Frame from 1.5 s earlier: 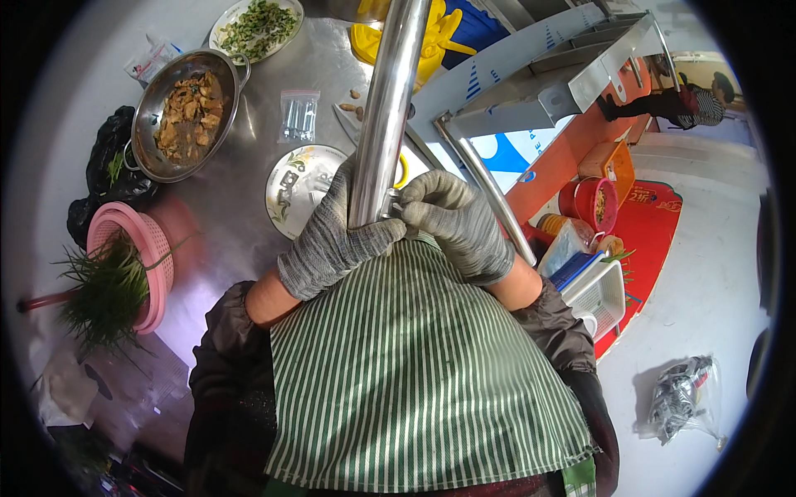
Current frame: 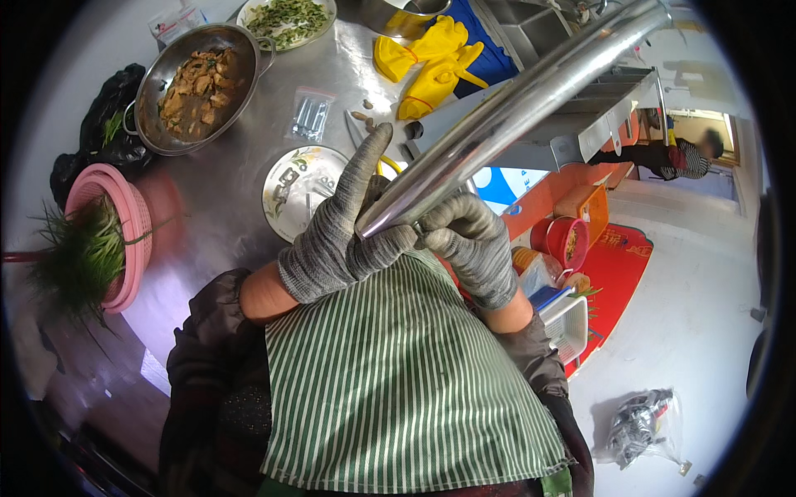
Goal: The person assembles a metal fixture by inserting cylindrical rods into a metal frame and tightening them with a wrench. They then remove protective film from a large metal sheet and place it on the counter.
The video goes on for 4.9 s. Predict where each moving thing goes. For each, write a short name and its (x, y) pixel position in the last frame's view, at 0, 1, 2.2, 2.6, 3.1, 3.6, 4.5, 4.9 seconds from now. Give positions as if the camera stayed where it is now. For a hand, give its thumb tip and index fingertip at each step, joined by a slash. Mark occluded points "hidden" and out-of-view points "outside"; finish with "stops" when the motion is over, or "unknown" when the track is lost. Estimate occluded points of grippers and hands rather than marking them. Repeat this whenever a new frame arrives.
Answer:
stainless steel tube: (510, 114) (523, 125) (520, 123) (623, 185) (620, 259) (596, 272) (583, 255) (570, 238)
small metal connector insert: (415, 229) hidden (433, 229) (490, 280) hidden hidden (550, 186) (540, 166)
left hand: (417, 243)/(376, 130) (444, 242)/(396, 129) (440, 249)/(389, 121) (503, 287)/(488, 161) (515, 240)/(522, 203) (505, 265)/(509, 207) (545, 200)/(550, 149) (533, 178)/(550, 129)
right hand: (432, 237)/(431, 219) (453, 222)/(444, 209) (440, 238)/(432, 163) (483, 303)/(490, 210) (504, 244)/(517, 210) (475, 236)/(504, 200) (576, 235)/(551, 169) (568, 224)/(545, 180)

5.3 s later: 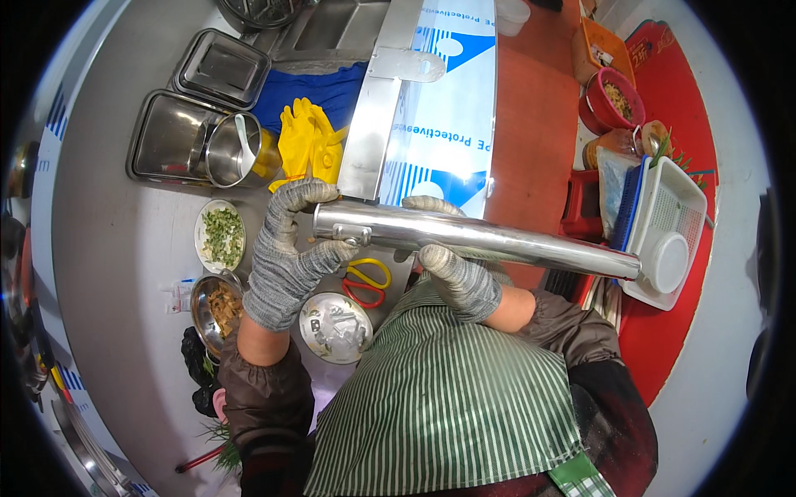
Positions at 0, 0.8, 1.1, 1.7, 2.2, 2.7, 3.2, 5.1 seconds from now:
stainless steel tube: (478, 239) (476, 230) (485, 225) (485, 222) (475, 226) (425, 204) (407, 203) (432, 219)
small metal connector insert: (352, 232) (356, 217) (353, 205) (362, 206) (368, 204) hidden hidden hidden
left hand: (354, 253)/(325, 192) (356, 224)/(333, 176) (355, 217)/(342, 173) (361, 209)/(352, 164) (369, 216)/(353, 159) (366, 206)/(363, 163) (349, 197)/(367, 167) (360, 207)/(381, 179)
right hand: (426, 253)/(405, 203) (428, 224)/(400, 216) (425, 218)/(402, 212) (434, 219)/(403, 220) (381, 246)/(426, 195) (360, 221)/(420, 196) (384, 225)/(421, 211) (383, 227)/(422, 208)

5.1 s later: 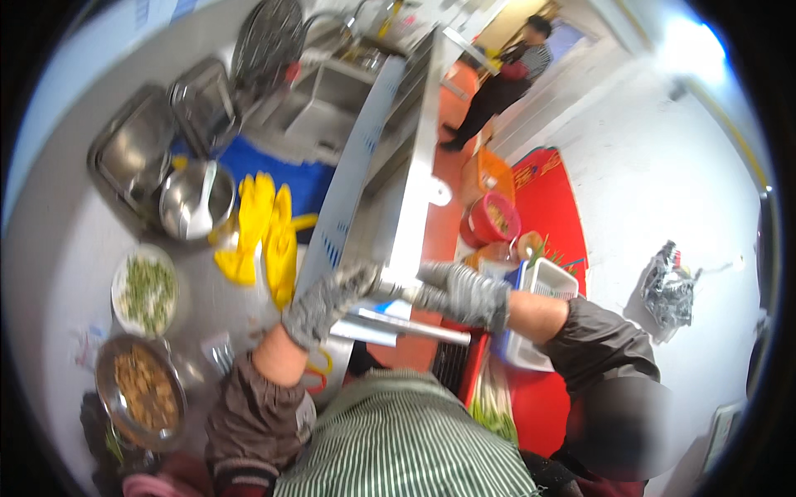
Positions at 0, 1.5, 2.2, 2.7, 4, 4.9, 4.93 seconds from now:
stainless steel tube: (429, 294) (408, 308) (396, 313) (437, 338) (444, 326) stops
small metal connector insert: hidden (391, 305) (374, 304) (384, 295) (380, 279) (377, 288) (377, 287)
left hand: (365, 283)/(377, 264) (371, 306)/(376, 290) (376, 287)/(377, 286) (264, 285)/(274, 268) (251, 404)/(243, 402) (252, 397)/(247, 396) (252, 398)/(248, 397)
right hand: (403, 297)/(413, 289) (391, 317)/(403, 302) (388, 315)/(399, 300) (401, 317)/(404, 307) (397, 299)/(406, 295) (387, 305)/(404, 304) (387, 305)/(405, 303)

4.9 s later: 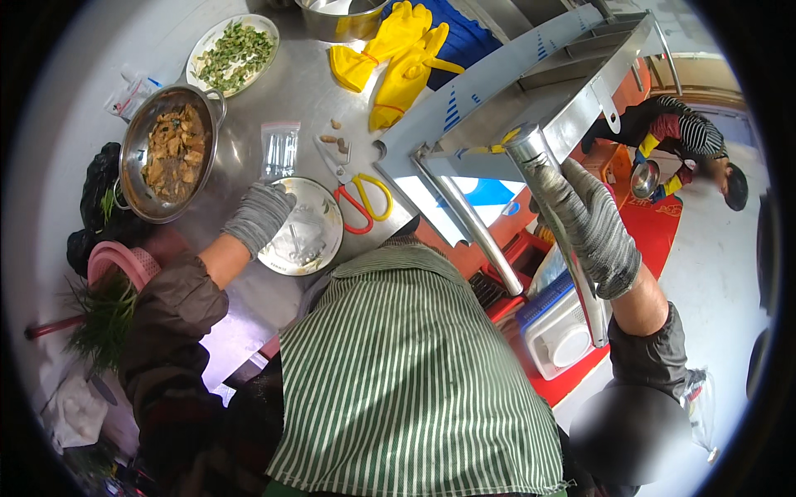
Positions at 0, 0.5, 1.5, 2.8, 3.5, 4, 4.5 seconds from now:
stainless steel tube: (566, 236) (554, 200) (542, 197) (553, 201) (548, 196) (549, 203) (557, 207)
small metal connector insert: (530, 147) (529, 173) (518, 181) (543, 208) (538, 200) (531, 198) (536, 202)
left hand: (284, 204)/(280, 201) (352, 162)/(353, 153) (510, 163)/(528, 155) (528, 143)/(517, 158) (526, 151)/(522, 158) (531, 144)/(523, 157) (517, 139)/(521, 151)
right hand: (540, 168)/(537, 190) (536, 179)/(539, 202) (528, 184)/(531, 214) (541, 217)/(544, 212) (541, 209)/(535, 194) (532, 200)/(526, 190) (535, 214)/(543, 186)

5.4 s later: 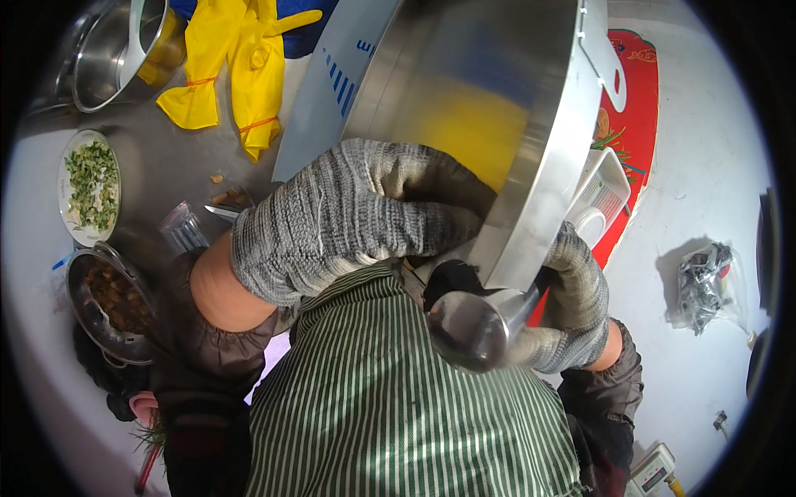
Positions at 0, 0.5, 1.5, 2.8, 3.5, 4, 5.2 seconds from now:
stainless steel tube: (498, 317) (507, 333) (513, 321) (516, 276) (477, 238) (483, 226) (532, 300)
small metal connector insert: hidden hidden hidden (499, 280) (436, 223) (443, 223) (531, 302)
left hand: (475, 233)/(471, 209) (461, 238)/(464, 219) (450, 285)/(462, 208) (453, 251)/(450, 197) (416, 186)/(436, 155) (364, 134)/(383, 121) (427, 239)/(433, 195)
right hand: (496, 374)/(502, 247) (508, 380)/(516, 247) (514, 396)/(519, 250) (498, 327)/(508, 243) (459, 289)/(469, 213) (466, 286)/(474, 205) (524, 356)/(513, 225)

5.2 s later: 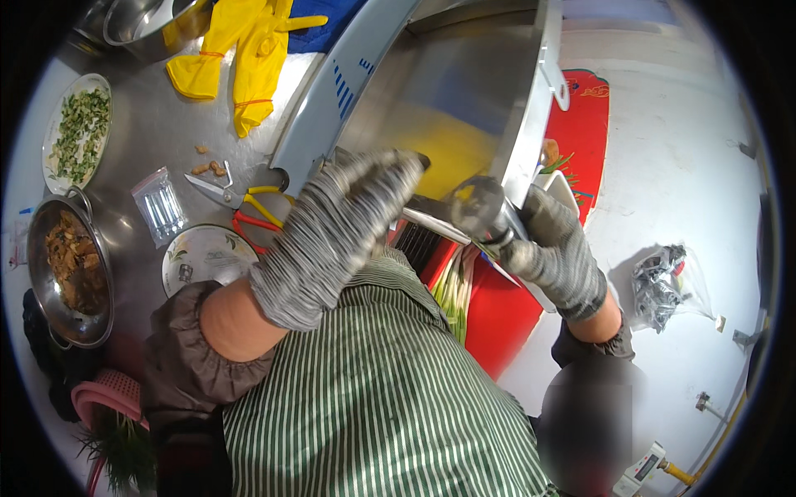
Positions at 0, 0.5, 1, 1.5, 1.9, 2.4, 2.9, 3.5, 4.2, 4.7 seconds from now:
stainless steel tube: (507, 234) (498, 241) (492, 304) (496, 304) (490, 307) (491, 330) (501, 336) (497, 284) (493, 259) (488, 293)
small steel bolt: hidden (375, 138) (443, 175) (457, 199) (454, 213) (460, 233) (465, 253) (437, 169) (388, 255) hidden
left hand: (419, 178)/(416, 162) (380, 121)/(400, 127) (432, 155)/(435, 153) (438, 194)/(444, 191) (429, 206)/(440, 202) (431, 233)/(447, 227) (431, 244)/(450, 237) (430, 160)/(442, 161) (440, 295)/(439, 211) (435, 332)/(455, 253)
right hand: (515, 262)/(482, 188) (510, 290)/(483, 202) (512, 315)/(489, 213) (517, 316)/(492, 226) (509, 317)/(487, 234) (509, 341)/(491, 252) (510, 357)/(493, 261) (505, 343)/(502, 227) (468, 309)/(482, 245) (480, 297)/(473, 263)

